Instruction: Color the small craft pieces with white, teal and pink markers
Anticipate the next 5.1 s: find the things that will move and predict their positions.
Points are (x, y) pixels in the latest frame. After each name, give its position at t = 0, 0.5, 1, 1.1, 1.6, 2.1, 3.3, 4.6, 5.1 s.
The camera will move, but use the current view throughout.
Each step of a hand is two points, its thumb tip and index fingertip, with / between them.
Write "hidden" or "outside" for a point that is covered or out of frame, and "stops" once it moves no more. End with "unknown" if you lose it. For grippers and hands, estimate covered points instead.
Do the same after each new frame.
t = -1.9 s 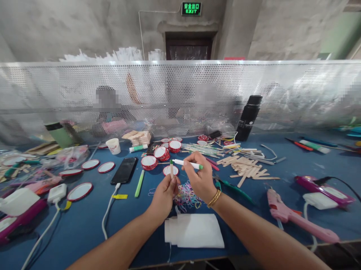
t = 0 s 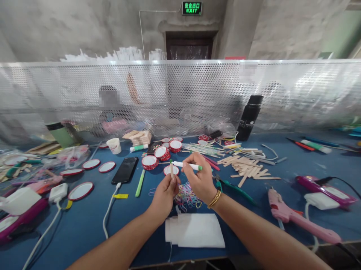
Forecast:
right hand: (186, 163)/(186, 168) (187, 163)/(186, 169) (187, 163)/(187, 168) (187, 163)/(186, 168) (187, 163)/(186, 168) (186, 163)/(186, 168) (187, 163)/(186, 168) (184, 162)/(180, 161) (187, 154)/(189, 162)

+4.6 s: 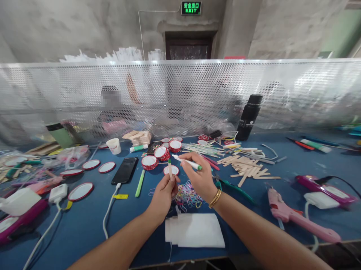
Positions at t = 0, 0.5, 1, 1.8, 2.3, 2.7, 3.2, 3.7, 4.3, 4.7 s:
right hand: (184, 162)/(180, 160) (187, 154)/(188, 162) (187, 154)/(189, 160) stops

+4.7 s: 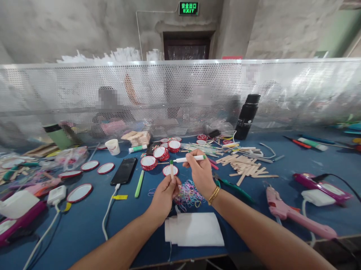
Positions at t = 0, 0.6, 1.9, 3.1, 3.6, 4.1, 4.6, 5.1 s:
wooden craft stick with green tip: (172, 170) (172, 170) (164, 166) (167, 166) stops
white marker with green end: (190, 159) (189, 159) (199, 144) (195, 162) (192, 162) (194, 164) stops
left hand: (180, 175)/(180, 184) (180, 175)/(180, 185) (173, 170)/(174, 178) (174, 172)/(176, 179) stops
right hand: (187, 153)/(189, 159) (188, 152)/(190, 159) (202, 142)/(198, 142) (202, 161)/(202, 162) (194, 162)/(196, 162) (190, 161)/(183, 156) (195, 154)/(191, 152) (208, 156)/(209, 159)

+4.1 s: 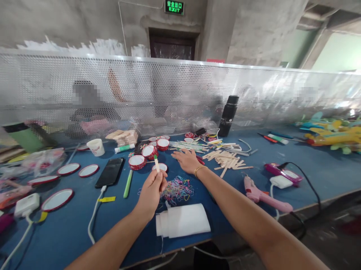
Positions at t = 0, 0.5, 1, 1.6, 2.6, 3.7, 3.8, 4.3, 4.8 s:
teal marker: (189, 158) (189, 158) (189, 158) (187, 158) (192, 143) (185, 157) (184, 155) (182, 161) (172, 168)
right hand: (179, 159)/(171, 155) (183, 152)/(179, 150) (195, 153)/(196, 156) (192, 159)/(191, 160) (190, 146)/(184, 142) (180, 152)/(180, 157) (180, 152)/(178, 154) (174, 159)/(175, 160) (168, 167)/(168, 169)

